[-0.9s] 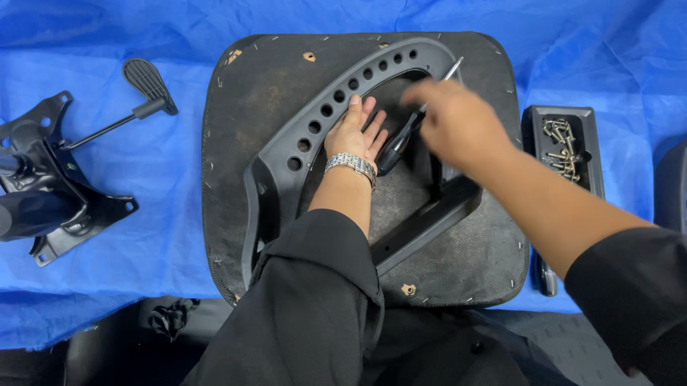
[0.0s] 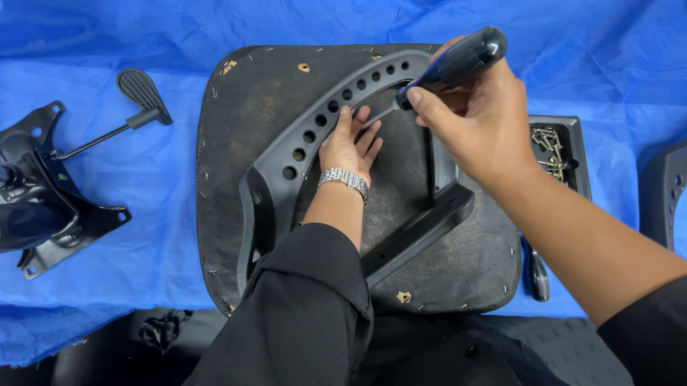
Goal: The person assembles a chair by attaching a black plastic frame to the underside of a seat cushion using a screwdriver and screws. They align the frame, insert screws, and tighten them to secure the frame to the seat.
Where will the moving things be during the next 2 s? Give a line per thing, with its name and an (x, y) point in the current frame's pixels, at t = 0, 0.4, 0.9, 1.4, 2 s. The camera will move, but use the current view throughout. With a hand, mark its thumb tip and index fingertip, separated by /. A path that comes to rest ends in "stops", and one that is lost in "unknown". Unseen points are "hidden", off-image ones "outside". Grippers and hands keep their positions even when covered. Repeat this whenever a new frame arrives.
black-handled screwdriver: (438, 74) (414, 93) (404, 93) (387, 111) (397, 118)
right hand: (417, 96)/(440, 64) (394, 108)/(412, 80) (383, 109)/(399, 80) (370, 128)/(383, 93) (378, 133)/(392, 100)

